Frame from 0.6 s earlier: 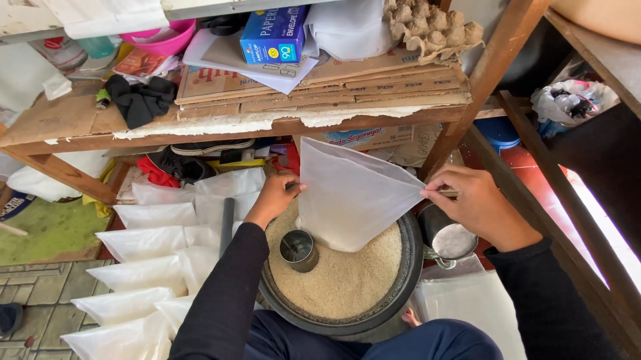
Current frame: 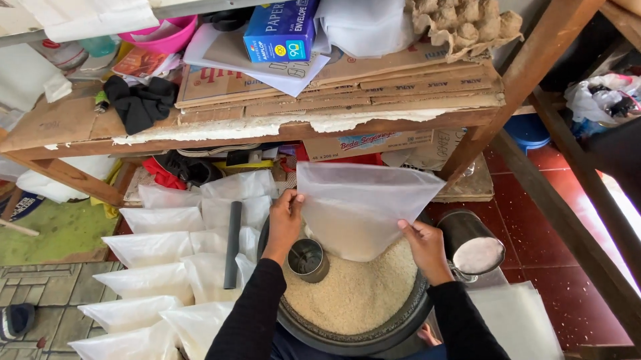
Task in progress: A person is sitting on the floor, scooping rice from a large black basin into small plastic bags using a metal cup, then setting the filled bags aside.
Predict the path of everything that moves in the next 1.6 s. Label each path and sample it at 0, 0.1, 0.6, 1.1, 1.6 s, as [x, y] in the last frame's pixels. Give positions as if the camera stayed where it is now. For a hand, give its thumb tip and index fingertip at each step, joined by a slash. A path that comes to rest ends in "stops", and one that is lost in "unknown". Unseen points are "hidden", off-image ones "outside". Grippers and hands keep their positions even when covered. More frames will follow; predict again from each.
translucent plastic bag of rice: [359, 208] [362, 210] [348, 223] stops
left hand: [299, 195]/[303, 202] [301, 194]/[305, 203] [294, 208]/[296, 204] [300, 219]/[303, 221] [290, 213]/[290, 215]
right hand: [400, 222]/[397, 228] [406, 223]/[398, 226] [392, 238]/[400, 232] [387, 240]/[396, 252] [367, 193]/[370, 198]

